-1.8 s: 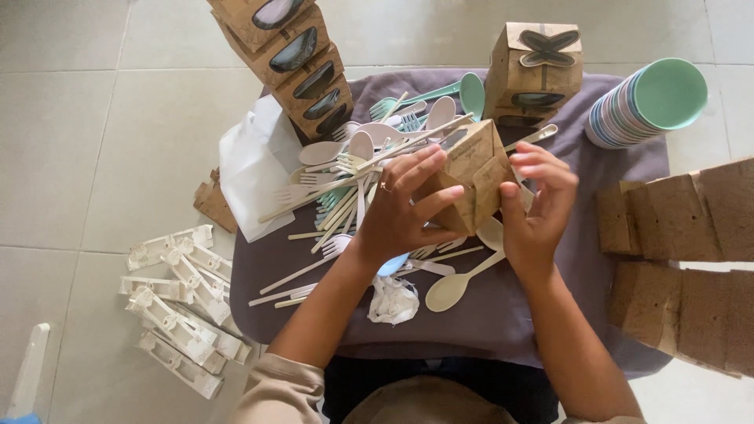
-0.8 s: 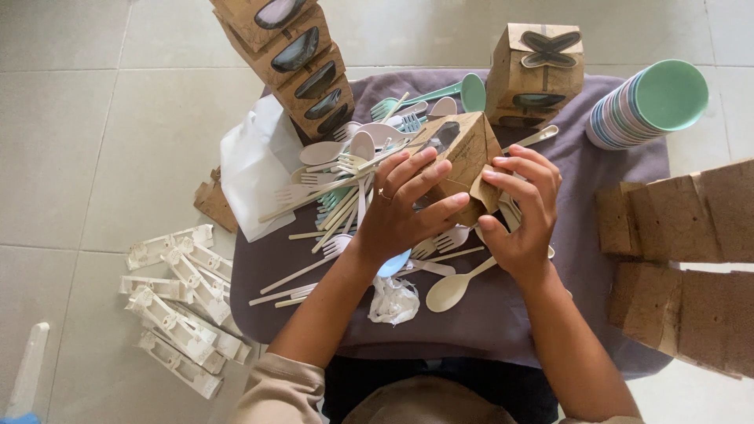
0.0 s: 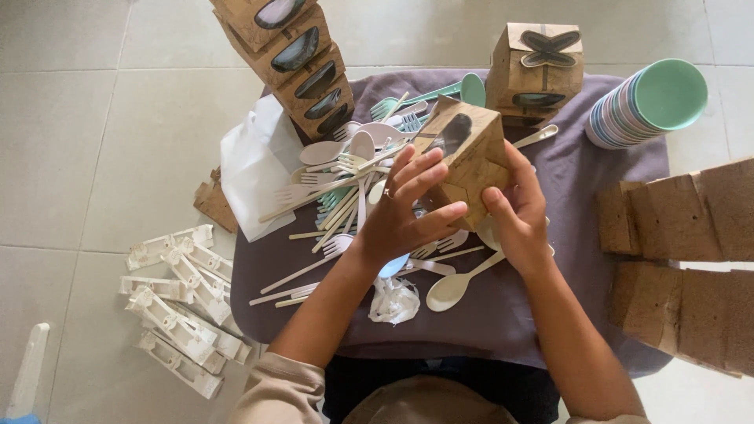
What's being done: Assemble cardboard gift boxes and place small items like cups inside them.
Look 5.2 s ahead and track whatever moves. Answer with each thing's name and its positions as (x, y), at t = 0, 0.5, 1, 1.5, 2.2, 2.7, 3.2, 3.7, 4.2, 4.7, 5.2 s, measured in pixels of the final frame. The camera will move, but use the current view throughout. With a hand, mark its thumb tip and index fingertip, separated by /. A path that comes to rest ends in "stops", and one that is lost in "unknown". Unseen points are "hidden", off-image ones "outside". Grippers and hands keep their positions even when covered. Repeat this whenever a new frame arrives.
brown cardboard gift box: (463, 159) (468, 137) (481, 133) (483, 152) (452, 153) (459, 167) (442, 157) (430, 156) (459, 184) (459, 213) (412, 138)
left hand: (468, 214)/(471, 210) (457, 203)/(407, 128) (433, 177)/(440, 162) (415, 214)/(415, 178) (410, 174)/(397, 134) (407, 167)/(409, 131) (386, 151)/(446, 157) (386, 156)/(435, 156) (406, 173)/(456, 180) (427, 186)/(446, 168) (359, 144)/(418, 136)
right hand: (489, 189)/(503, 138) (504, 181)/(531, 151) (528, 198)/(520, 156) (474, 218)/(514, 166) (484, 223)/(501, 172) (525, 166)/(533, 149) (487, 182)/(484, 157) (446, 214)/(447, 192) (493, 190)/(492, 154) (487, 175)/(494, 174) (592, 128)/(655, 75)

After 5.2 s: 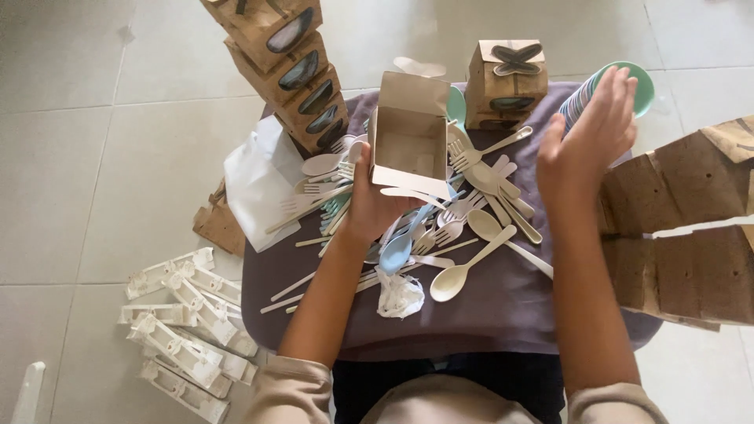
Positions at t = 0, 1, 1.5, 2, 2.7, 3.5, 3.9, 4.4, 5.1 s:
brown cardboard gift box: (411, 141) (404, 143) (413, 139) (421, 136) (433, 141) (445, 148) (449, 139) (447, 139) (450, 146)
green plastic cup: (628, 90) (545, 48) (408, 149) (415, 144) (421, 147) hidden hidden hidden hidden
left hand: (365, 148)/(415, 140) (354, 148)/(407, 141) (367, 141)/(423, 144) (362, 144)/(407, 138) (389, 159)/(418, 146) (440, 191)/(411, 134) (415, 163)/(402, 126) (435, 174)/(408, 125) (442, 182)/(416, 128)
right hand: (565, 122)/(610, 73) (562, 87)/(555, 69) (447, 161)/(424, 159) (445, 192)/(470, 142) (446, 187)/(447, 153) (460, 167)/(478, 160) (470, 171)/(498, 121) (470, 168)/(492, 134) (458, 166)/(470, 148)

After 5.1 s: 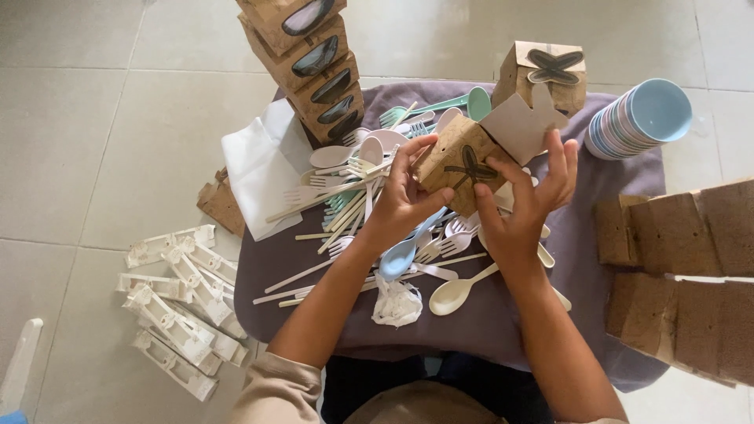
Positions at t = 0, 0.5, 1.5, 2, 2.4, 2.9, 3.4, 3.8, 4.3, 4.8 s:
brown cardboard gift box: (469, 160) (459, 165) (453, 187) (452, 185) (455, 189) (449, 191) stops
left hand: (455, 198)/(434, 136) (443, 184)/(421, 137) (458, 199)/(451, 157) (451, 199)/(453, 190) (450, 186)/(448, 185) (439, 179)/(439, 178) (438, 178)/(430, 177) (452, 192)/(435, 193) (448, 191)/(430, 196) (431, 188)/(426, 191)
right hand: (475, 183)/(490, 164) (465, 208)/(495, 178) (464, 187)/(472, 174) (465, 188)/(470, 183) (465, 186)/(469, 186) (464, 188)/(469, 188) (462, 190)/(462, 190) (461, 190)/(476, 181) (464, 188)/(466, 180) (464, 190)/(475, 178)

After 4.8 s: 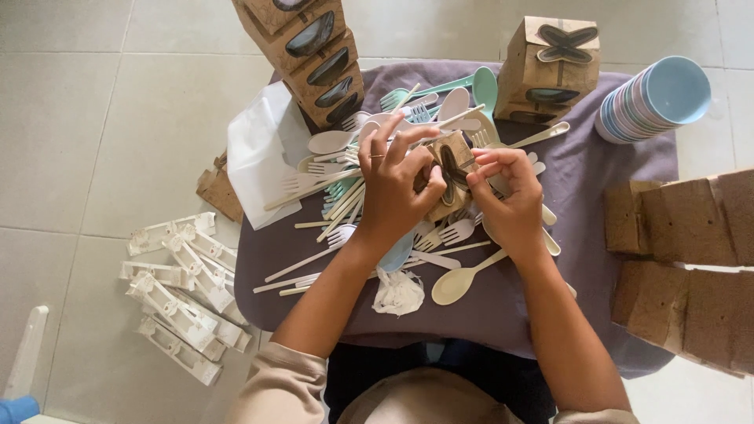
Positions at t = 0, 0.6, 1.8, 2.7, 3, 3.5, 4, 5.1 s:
brown cardboard gift box: (451, 174) (451, 175) (475, 154) (508, 87) (554, 26) (550, 31) (563, 30) (563, 30)
left hand: (436, 172)/(431, 174) (437, 167)/(430, 169) (456, 195)/(439, 116) (533, 158)/(522, 42) (588, 72)/outside (570, 77)/outside (539, 149)/(519, 1) (227, 190)/(210, 187)
right hand: (470, 173)/(482, 160) (458, 186)/(465, 171) (493, 192)/(541, 127) (612, 197)/(640, 115) (656, 163)/(657, 114) (667, 158)/(652, 116) (637, 153)/(631, 114) unknown

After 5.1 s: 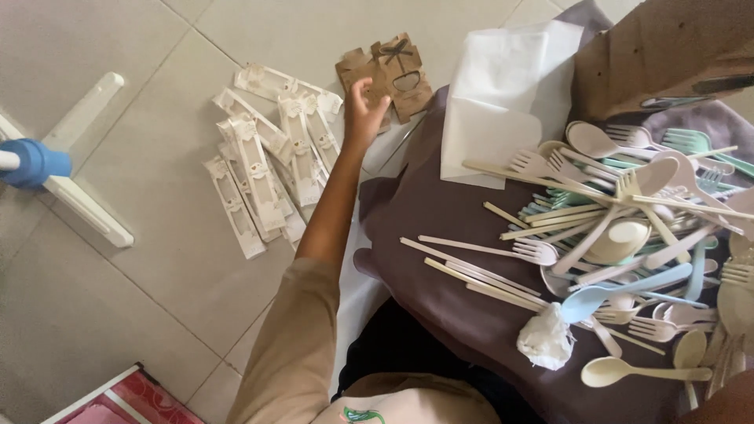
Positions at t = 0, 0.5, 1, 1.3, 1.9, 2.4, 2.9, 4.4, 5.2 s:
brown cardboard gift box: (384, 75) (381, 75) (344, 26) (535, 112) outside outside outside outside outside
left hand: (386, 100)/(368, 83) (377, 106)/(344, 74) (301, 52)/(273, 37) (418, 90)/(386, 93) outside outside outside outside outside

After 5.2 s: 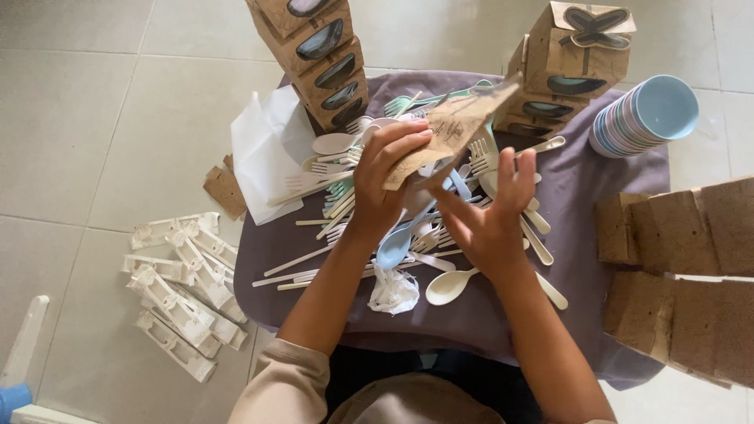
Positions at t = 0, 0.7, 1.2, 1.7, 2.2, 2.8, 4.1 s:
brown cardboard gift box: (445, 139) (471, 127) (491, 137) (481, 151) (474, 167) (511, 160) (484, 161)
left hand: (423, 166)/(431, 136) (428, 164)/(447, 145) (466, 190)/(440, 141) (464, 197)/(447, 145) (469, 214)/(438, 137) (486, 223)/(484, 172) (477, 205)/(485, 198)
right hand: (440, 200)/(431, 183) (525, 173)/(517, 166) (519, 178)/(509, 180) (498, 193)/(520, 147) (488, 195)/(583, 155) (474, 204)/(554, 164) (501, 178)/(525, 163)

